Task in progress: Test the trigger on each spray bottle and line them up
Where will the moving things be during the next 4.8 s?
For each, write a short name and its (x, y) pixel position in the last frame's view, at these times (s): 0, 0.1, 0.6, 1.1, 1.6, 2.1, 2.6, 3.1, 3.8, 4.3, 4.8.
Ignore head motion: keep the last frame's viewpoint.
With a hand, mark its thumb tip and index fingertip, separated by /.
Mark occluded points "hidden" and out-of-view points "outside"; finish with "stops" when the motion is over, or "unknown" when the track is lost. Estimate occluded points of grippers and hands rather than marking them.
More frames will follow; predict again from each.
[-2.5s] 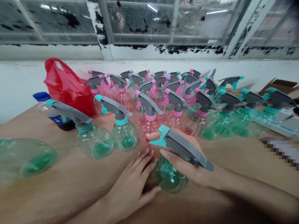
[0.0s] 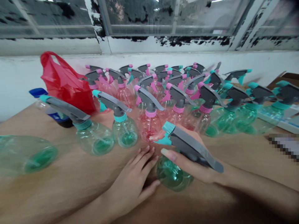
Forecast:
right hand: (163, 153)/(161, 146) (165, 152)/(168, 154) (162, 151)/(153, 136) (164, 154)/(153, 133) (164, 155)/(153, 136) (163, 153)/(157, 145) (162, 152)/(154, 137) (162, 153)/(154, 138) (163, 155)/(164, 152) (164, 151)/(160, 144) (164, 153)/(160, 145)

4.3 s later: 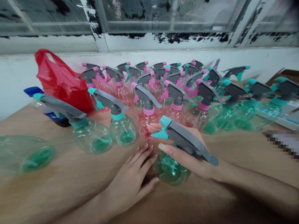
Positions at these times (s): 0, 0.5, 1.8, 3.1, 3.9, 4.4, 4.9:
green spray bottle with grey and teal trigger: (175, 157) (175, 157) (47, 211) (45, 137) stops
green spray bottle with grey and teal trigger: (86, 128) (86, 128) (86, 128) (57, 175) (171, 179) (186, 169) (186, 168)
left hand: (157, 178)/(159, 157) (156, 179)/(158, 157) outside/(39, 210) (16, 205)/(17, 173) (180, 205)/(168, 160) (174, 198)/(169, 150) (159, 191)/(159, 154)

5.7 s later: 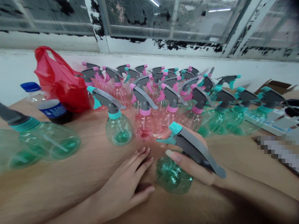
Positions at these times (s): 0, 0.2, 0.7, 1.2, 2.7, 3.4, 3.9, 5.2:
right hand: (169, 154)/(163, 140) (168, 153)/(164, 140) (166, 154)/(160, 140) (169, 156)/(166, 144) (168, 154)/(166, 144) (169, 153)/(171, 151) (170, 157)/(166, 143) (172, 161)/(170, 145)

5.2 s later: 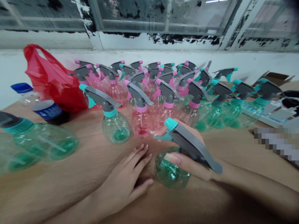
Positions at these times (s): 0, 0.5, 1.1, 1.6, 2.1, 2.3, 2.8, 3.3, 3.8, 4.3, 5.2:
green spray bottle with grey and teal trigger: (176, 158) (176, 158) (176, 158) (176, 158) (177, 159) (176, 158) (173, 160) (116, 174) (85, 142) (87, 134) (79, 131)
green spray bottle with grey and teal trigger: (114, 119) (114, 119) (114, 119) (114, 119) (114, 119) (114, 119) (114, 119) (114, 119) (114, 119) (105, 124) (111, 162)
left hand: (151, 179)/(153, 152) (150, 180)/(152, 155) (150, 180)/(153, 154) (151, 179)/(153, 155) (150, 180)/(153, 155) (150, 180)/(152, 155) (153, 187)/(156, 156) (117, 201)/(112, 172) (74, 160)/(67, 143) (79, 147)/(71, 134) (69, 165)/(84, 149)
right hand: (167, 157)/(164, 141) (164, 149)/(163, 144) (166, 151)/(161, 138) (165, 152)/(162, 139) (164, 150)/(167, 148) (165, 150)/(159, 137) (161, 155)/(156, 139) outside/(61, 169) (83, 124)/(99, 107) (98, 109)/(113, 101) (102, 146)/(124, 137)

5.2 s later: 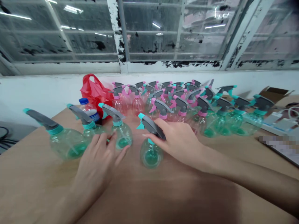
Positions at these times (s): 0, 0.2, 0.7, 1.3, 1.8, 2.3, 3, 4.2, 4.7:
green spray bottle with grey and teal trigger: (152, 145) (162, 152) (189, 156) (194, 150) (194, 145) (195, 146) (195, 145) hidden (195, 145)
left hand: (128, 145)/(128, 140) (155, 166)/(147, 141) (193, 178)/(187, 148) (184, 177)/(178, 148) (177, 171)/(176, 150) (175, 170)/(175, 152) stops
right hand: (147, 134)/(156, 131) (158, 142)/(166, 137) (197, 160)/(190, 137) (187, 136)/(188, 134) (187, 136)/(192, 133) (188, 135)/(185, 128) (188, 135)/(185, 127) unknown

